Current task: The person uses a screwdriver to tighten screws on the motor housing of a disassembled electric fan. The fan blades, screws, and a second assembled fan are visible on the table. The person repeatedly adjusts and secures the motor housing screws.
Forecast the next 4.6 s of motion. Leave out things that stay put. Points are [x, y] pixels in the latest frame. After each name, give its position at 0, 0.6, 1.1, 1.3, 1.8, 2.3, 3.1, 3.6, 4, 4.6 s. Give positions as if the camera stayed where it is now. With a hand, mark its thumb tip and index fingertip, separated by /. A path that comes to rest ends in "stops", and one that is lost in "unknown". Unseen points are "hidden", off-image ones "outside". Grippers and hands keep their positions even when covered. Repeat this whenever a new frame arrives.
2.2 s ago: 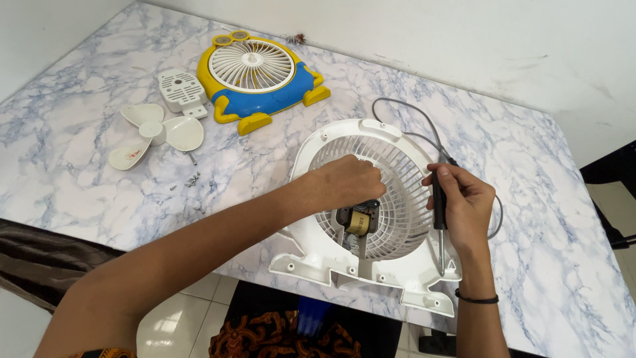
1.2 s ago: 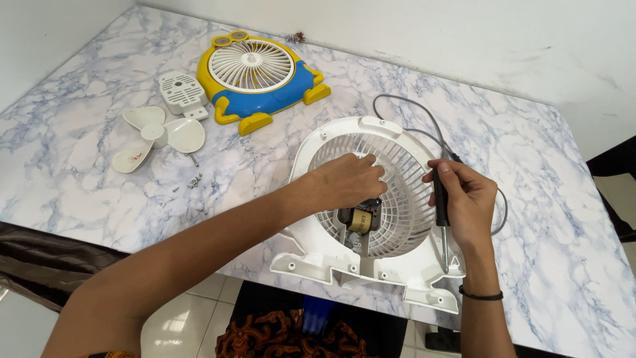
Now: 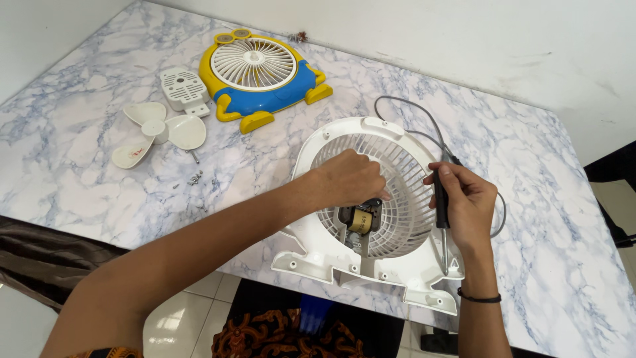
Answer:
left hand: [382, 201]/[361, 187] [377, 198]/[373, 188] [377, 198]/[378, 184] [378, 197]/[369, 187] [366, 235]/[363, 188] [357, 233]/[362, 194] [356, 231]/[363, 190] [361, 235]/[361, 193] [381, 183]/[362, 185] [369, 174]/[368, 175]

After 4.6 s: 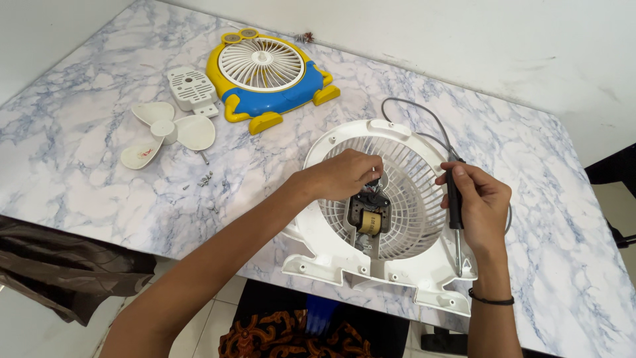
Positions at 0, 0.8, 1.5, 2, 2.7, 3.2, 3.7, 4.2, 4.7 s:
black-handled screwdriver: [455, 218] [459, 217] [461, 213] [460, 216] [460, 228] [437, 163] [400, 148] stops
left hand: [377, 175]/[376, 176] [362, 206]/[372, 190] [362, 205]/[374, 192] [360, 209]/[372, 196] [351, 207]/[363, 202] [378, 158]/[383, 155] [362, 173]/[361, 174] [361, 177]/[361, 179] [360, 179]/[362, 180]
right hand: [458, 168]/[442, 166] [464, 167]/[450, 166] [461, 162]/[449, 160] [464, 165]/[449, 163] [481, 179]/[464, 178] [467, 134]/[459, 131] [414, 137]/[415, 130] stops

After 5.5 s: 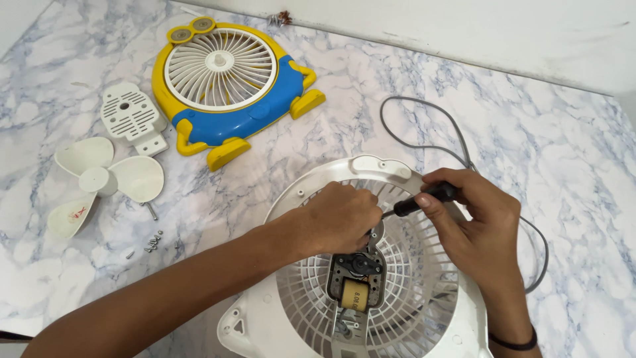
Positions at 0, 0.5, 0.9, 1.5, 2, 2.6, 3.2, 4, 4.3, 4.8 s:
left hand: [358, 242]/[357, 223] [354, 238]/[357, 221] [353, 236]/[353, 223] [356, 233]/[355, 224] [354, 242]/[354, 222] [352, 237]/[351, 222] [349, 241]/[352, 216] [351, 236]/[352, 215] [346, 220]/[350, 213] [348, 228]/[352, 217]

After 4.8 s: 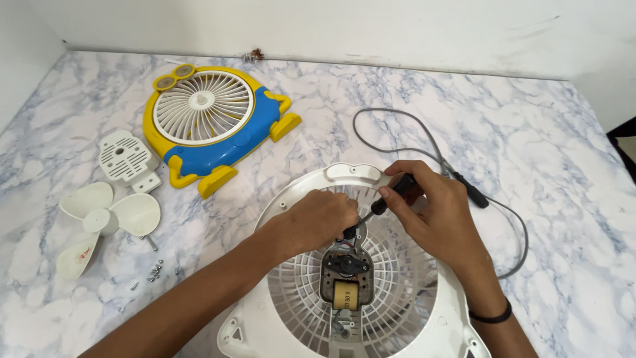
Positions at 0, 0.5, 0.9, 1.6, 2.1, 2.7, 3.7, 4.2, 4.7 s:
left hand: [337, 233]/[339, 222] [340, 249]/[339, 223] [340, 247]/[338, 229] [341, 239]/[341, 220] [336, 246]/[334, 229] stops

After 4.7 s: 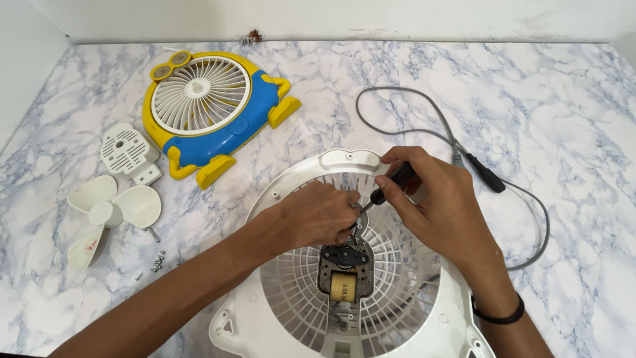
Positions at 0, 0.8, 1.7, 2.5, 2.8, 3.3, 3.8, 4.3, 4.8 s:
black-handled screwdriver: [379, 196] [377, 196] [379, 196] [377, 197] [383, 197] [388, 197] [393, 197] [390, 196] [394, 189]
left hand: [341, 233]/[335, 219] [343, 234]/[337, 221] [343, 230]/[338, 218] [347, 228]/[339, 220] [359, 220]/[357, 216] [357, 209]/[363, 205] [354, 189]/[360, 154] [351, 189]/[357, 158] [353, 196]/[360, 168]
right hand: [379, 182]/[387, 161] [380, 183]/[386, 161] [381, 183]/[387, 163] [382, 183]/[388, 163] [388, 185]/[396, 160] [395, 188]/[406, 164] [402, 189]/[415, 158] [395, 191]/[415, 158] [405, 186]/[421, 156]

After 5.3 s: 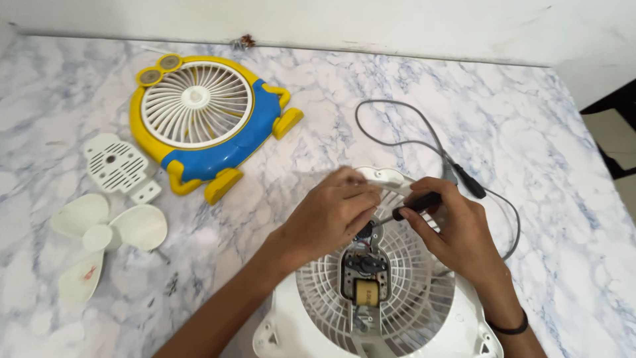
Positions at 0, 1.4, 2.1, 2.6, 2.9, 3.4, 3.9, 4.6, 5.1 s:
black-handled screwdriver: [400, 213] [394, 211] [385, 207] [389, 203] [390, 205] [387, 207] [389, 204] [383, 208] [389, 209]
left hand: [373, 216]/[379, 200] [380, 221]/[381, 209] [372, 223]/[370, 215] [386, 225]/[382, 210] [385, 224]/[389, 207] [388, 223]/[391, 213] [384, 220]/[387, 207] [383, 218]/[382, 211] [380, 221]/[384, 202]
right hand: [405, 213]/[416, 186] [396, 205]/[386, 178] [400, 210]/[382, 184] [388, 214]/[391, 181] [399, 209]/[396, 183] [403, 213]/[387, 190] [405, 218]/[389, 184] [405, 208]/[387, 189] [393, 228]/[390, 197]

